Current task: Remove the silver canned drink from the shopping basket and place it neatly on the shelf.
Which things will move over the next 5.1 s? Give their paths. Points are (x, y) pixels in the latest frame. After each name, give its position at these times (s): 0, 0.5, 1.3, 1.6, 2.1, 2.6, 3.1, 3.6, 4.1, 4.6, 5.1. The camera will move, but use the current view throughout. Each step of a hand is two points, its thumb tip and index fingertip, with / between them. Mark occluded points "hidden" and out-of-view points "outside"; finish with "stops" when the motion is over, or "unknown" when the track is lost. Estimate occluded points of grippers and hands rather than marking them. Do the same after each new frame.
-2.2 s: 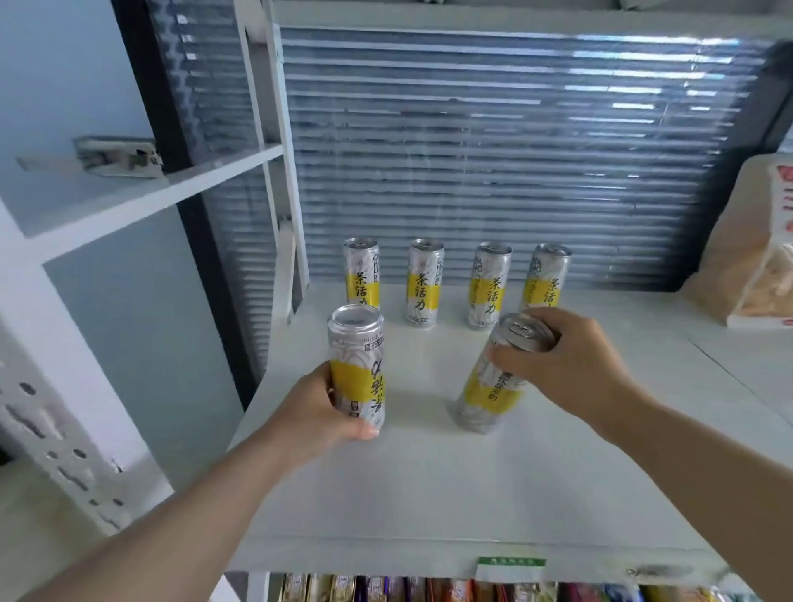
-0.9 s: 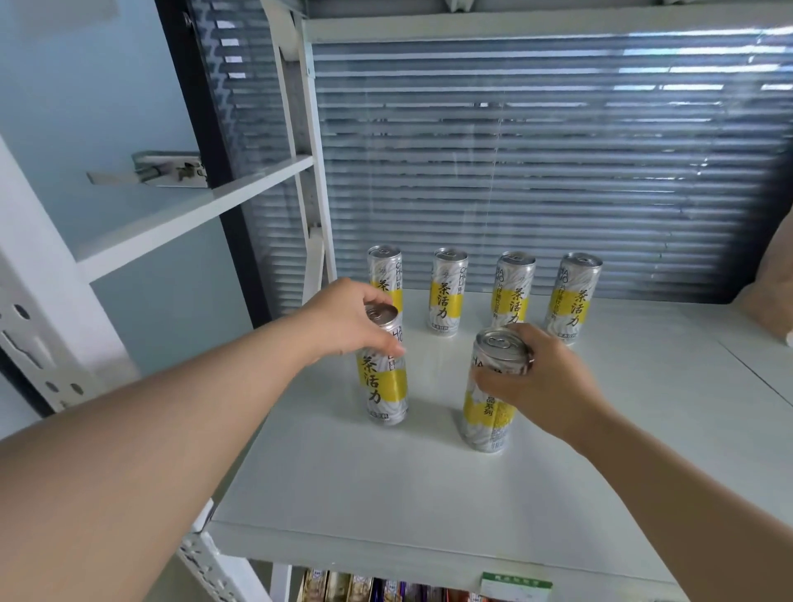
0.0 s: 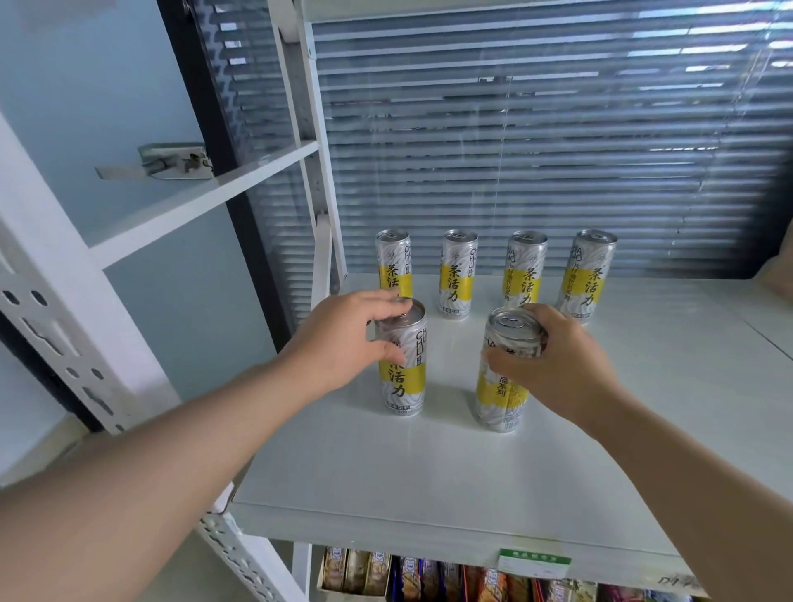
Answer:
silver can with yellow band: (401, 360) (382, 327) (392, 295) stops
silver can with yellow band: (507, 371) (503, 370) (483, 352) (483, 352) (519, 382) (473, 339) (458, 341) (467, 339) (469, 339) (456, 318) (450, 299)
left hand: (407, 360)/(410, 295) (382, 312)/(382, 268) (386, 281)/(391, 253) (383, 280)/(390, 244) (387, 281)/(386, 254) (389, 283)/(388, 254) (387, 280)/(387, 254) (387, 280)/(388, 253) (387, 281)/(390, 254) (383, 278)/(386, 258) (386, 281)/(391, 247)
right hand: (484, 353)/(503, 318) (482, 354)/(504, 315) (471, 341)/(493, 303) (471, 338)/(488, 305) (536, 410)/(555, 375) (464, 329)/(483, 295) (449, 323)/(447, 277) (451, 326)/(478, 275) (452, 364)/(491, 332) (445, 350)/(471, 330) (443, 332)/(452, 317)

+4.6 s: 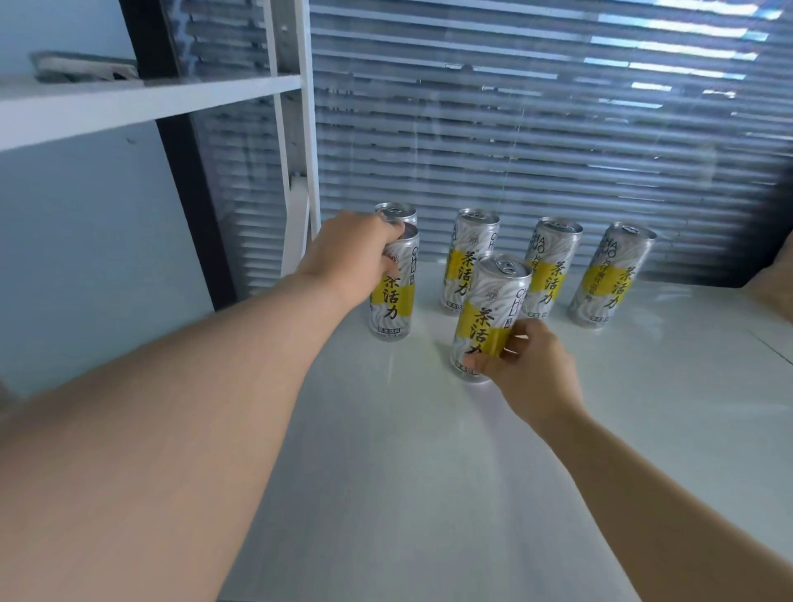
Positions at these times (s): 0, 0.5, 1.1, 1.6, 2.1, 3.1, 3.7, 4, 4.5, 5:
silver can with yellow band: (488, 319) (470, 296) (473, 293) (471, 290) (455, 274) stops
left hand: (390, 262)/(393, 236) (394, 266)/(401, 223) (394, 265)/(402, 215) (396, 260)/(403, 207) (373, 336)/(344, 257) outside outside outside outside outside
right hand: (465, 358)/(496, 333) (456, 333)/(466, 316) (463, 336)/(465, 312) (467, 335)/(474, 297) (550, 347)/(544, 350) unknown

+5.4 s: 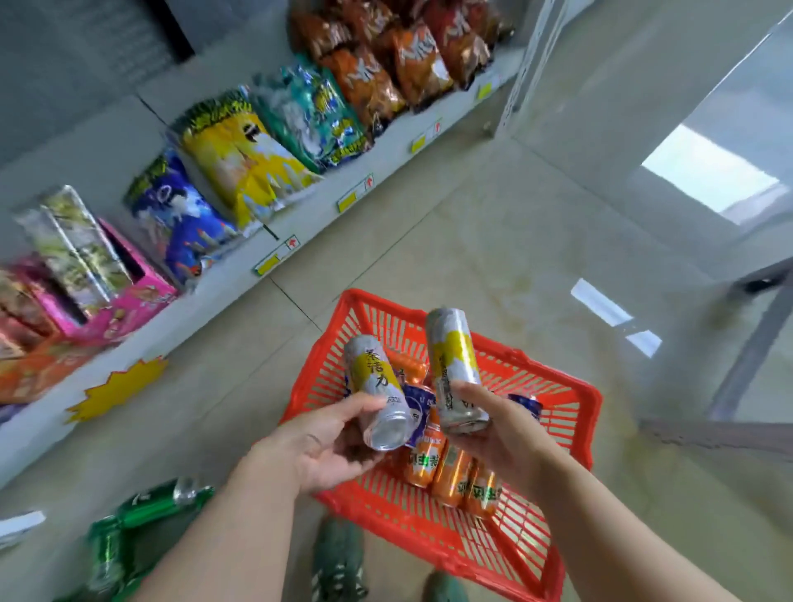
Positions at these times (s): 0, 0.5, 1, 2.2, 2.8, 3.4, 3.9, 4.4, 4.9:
silver can with yellow band: (378, 391) outside hidden hidden hidden hidden hidden hidden hidden
silver can with yellow band: (455, 370) outside hidden hidden hidden hidden hidden hidden hidden
right hand: (451, 389)/(441, 394) outside/(60, 54) unknown

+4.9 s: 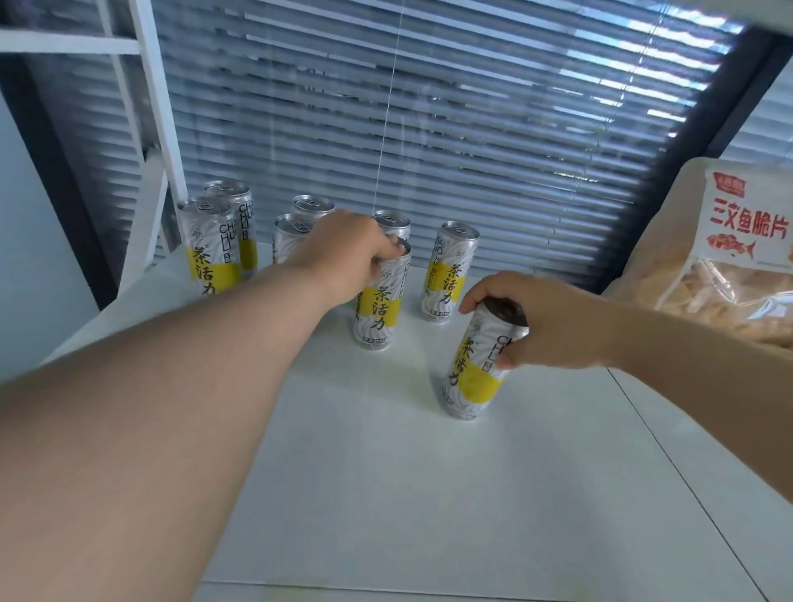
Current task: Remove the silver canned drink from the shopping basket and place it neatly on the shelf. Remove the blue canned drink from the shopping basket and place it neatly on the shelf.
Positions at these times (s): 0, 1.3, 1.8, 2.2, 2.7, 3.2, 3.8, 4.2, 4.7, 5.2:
silver can with yellow band: (482, 360) (463, 319) (451, 304) stops
left hand: (378, 257)/(400, 240) (367, 264)/(399, 236) (369, 264)/(403, 237) (365, 257)/(402, 230) (365, 256)/(398, 229) (374, 253)/(407, 229) (347, 289)/(343, 267) (396, 411)/(402, 426) outside outside
right hand: (495, 362)/(454, 306) (441, 345)/(472, 323) (434, 328)/(461, 308) (433, 324)/(459, 306) (435, 331)/(457, 307) (433, 326)/(465, 303) (515, 307)/(504, 317) (570, 447)/(534, 456) outside outside

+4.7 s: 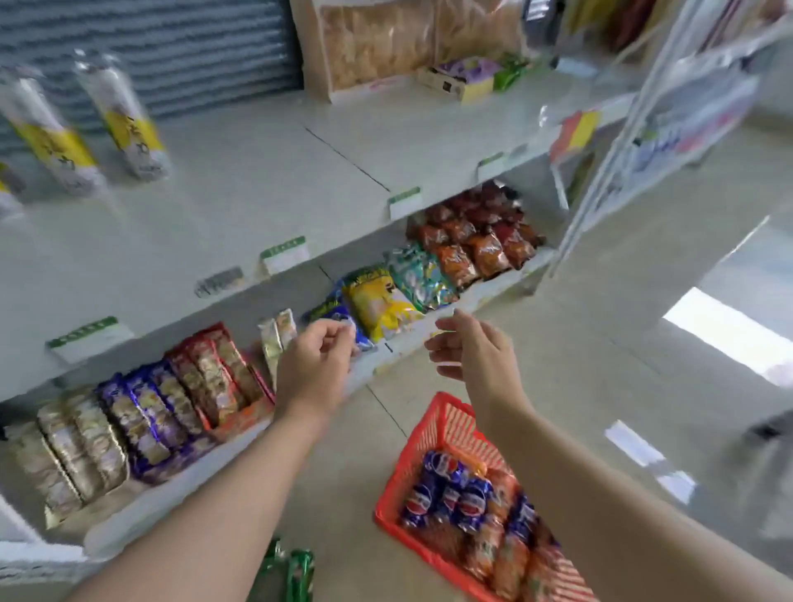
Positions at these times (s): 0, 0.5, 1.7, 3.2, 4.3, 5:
blue Pepsi can: (447, 468) (447, 468) (464, 474) outside outside outside
blue Pepsi can: (472, 504) (472, 504) (492, 505) (32, 229) outside outside
left hand: (353, 326)/(359, 341) (494, 466)/(493, 473) (460, 494)/(467, 461) outside outside outside
right hand: (457, 313)/(435, 328) (614, 507)/(597, 517) (484, 503)/(489, 511) (1, 222)/(38, 208) outside outside

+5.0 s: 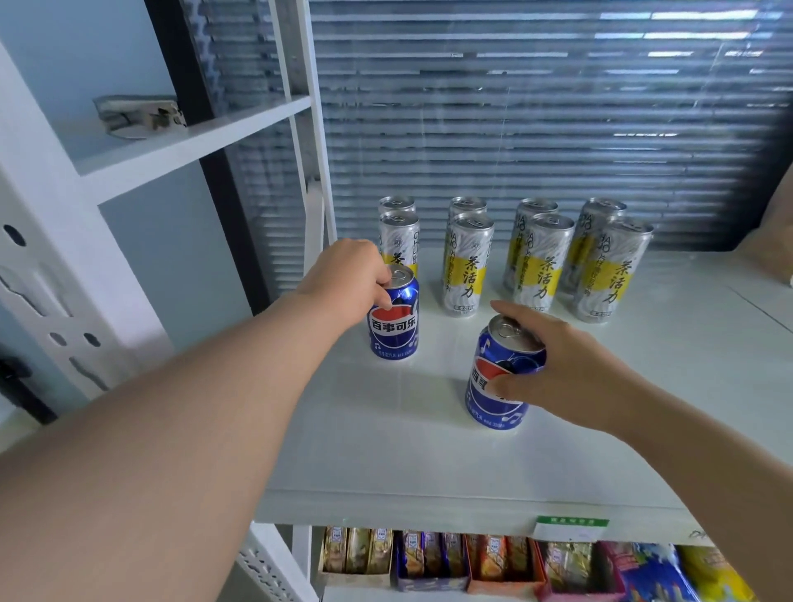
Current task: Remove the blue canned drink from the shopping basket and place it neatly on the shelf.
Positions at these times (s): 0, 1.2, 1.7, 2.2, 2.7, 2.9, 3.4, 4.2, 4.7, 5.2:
blue Pepsi can: (504, 374) (472, 319) (469, 311) (458, 307) (445, 302) (445, 302) (446, 303) (446, 303) hidden hidden
left hand: (387, 296)/(385, 282) (391, 285)/(392, 266) (392, 282)/(394, 263) (392, 283)/(394, 263) (393, 284)/(395, 262) (393, 282)/(395, 262) (394, 283)/(384, 250) outside outside outside
right hand: (486, 384)/(486, 299) (461, 327)/(484, 289) (460, 331)/(494, 293) (446, 325)/(478, 288) (432, 320)/(465, 286) (432, 320)/(465, 286) (437, 306)/(484, 279) outside outside outside

